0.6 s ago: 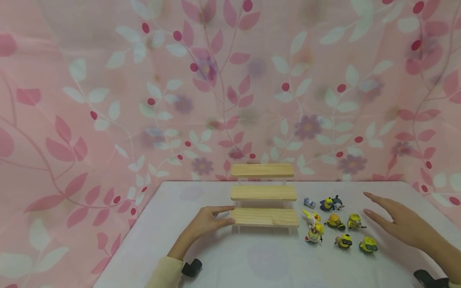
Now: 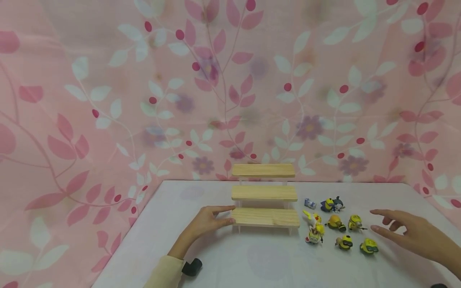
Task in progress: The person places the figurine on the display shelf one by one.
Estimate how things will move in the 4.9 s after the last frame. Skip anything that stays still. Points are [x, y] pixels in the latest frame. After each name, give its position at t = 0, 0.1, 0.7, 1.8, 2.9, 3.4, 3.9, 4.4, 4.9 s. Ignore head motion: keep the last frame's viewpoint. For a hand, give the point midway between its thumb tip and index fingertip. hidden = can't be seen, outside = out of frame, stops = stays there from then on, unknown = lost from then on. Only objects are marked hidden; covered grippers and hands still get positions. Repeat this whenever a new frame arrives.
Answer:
yellow minion figurine with green goggles: [369, 247] [369, 247] [369, 247] [368, 246] [347, 225] [322, 216] [302, 209] [286, 206] [269, 204]
right hand: [372, 222] [373, 226] [371, 243] [371, 249] [349, 230] [324, 220] [303, 212] [288, 210] [270, 209]

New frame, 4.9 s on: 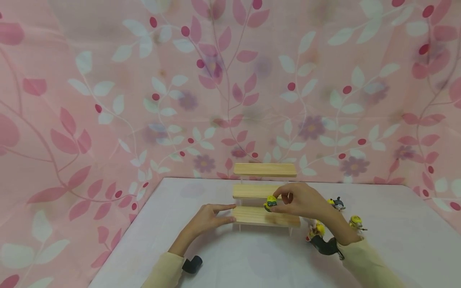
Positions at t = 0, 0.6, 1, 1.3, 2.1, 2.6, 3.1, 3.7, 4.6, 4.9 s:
yellow minion figurine with green goggles: [271, 203] [256, 204] [250, 205] [245, 206] [241, 209] stops
right hand: [271, 208] [256, 207] [249, 208] [245, 209] [241, 212] [240, 213] [240, 213] [240, 212] [254, 210] [266, 213]

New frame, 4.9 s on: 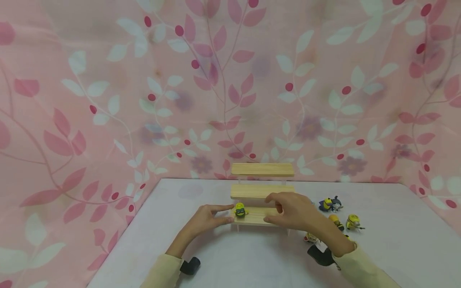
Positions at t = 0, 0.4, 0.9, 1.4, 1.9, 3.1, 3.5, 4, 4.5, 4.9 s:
yellow minion figurine with black goggles: [343, 243] [343, 243] [343, 243] [343, 243] hidden [341, 242] [342, 242] [342, 238] [339, 228] [327, 224]
right hand: [264, 213] [278, 215] [297, 222] [311, 226] [326, 236] [341, 247] [342, 248] [342, 244] [336, 236] [324, 230]

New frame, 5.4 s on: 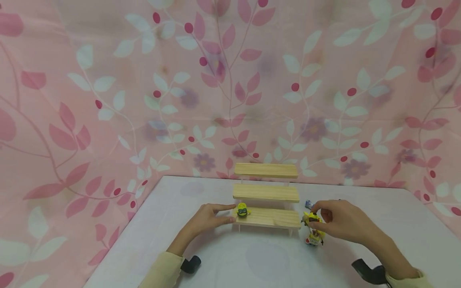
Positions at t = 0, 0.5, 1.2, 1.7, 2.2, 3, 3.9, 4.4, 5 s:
yellow minion figurine with black goggles: [310, 219] [293, 214] [273, 211] [266, 211] stops
right hand: [309, 223] [294, 218] [272, 214] [264, 214] [262, 215] [267, 213] [294, 221] [310, 232] [314, 239]

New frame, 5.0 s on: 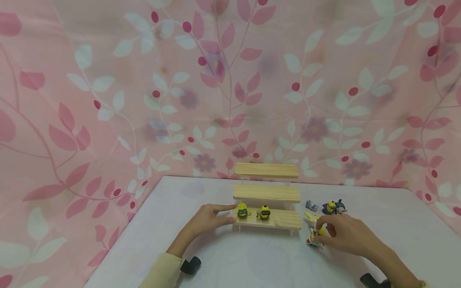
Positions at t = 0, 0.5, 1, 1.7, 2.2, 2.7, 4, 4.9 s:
white and red costumed minion figurine: [315, 238] [316, 236] [316, 228] [305, 214] [293, 212] stops
right hand: [316, 240] [317, 239] [316, 229] [305, 215] [293, 213] [288, 212] [303, 215] [315, 220]

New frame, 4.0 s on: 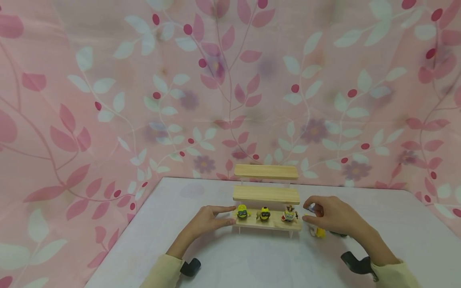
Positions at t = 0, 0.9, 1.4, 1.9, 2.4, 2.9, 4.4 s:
white and yellow rabbit figurine: [316, 230] [316, 230] [316, 230] [316, 227] [316, 226] [316, 227] [313, 201]
right hand: [303, 216] [314, 222] [313, 223] [312, 224] [312, 225] [314, 227] [312, 204]

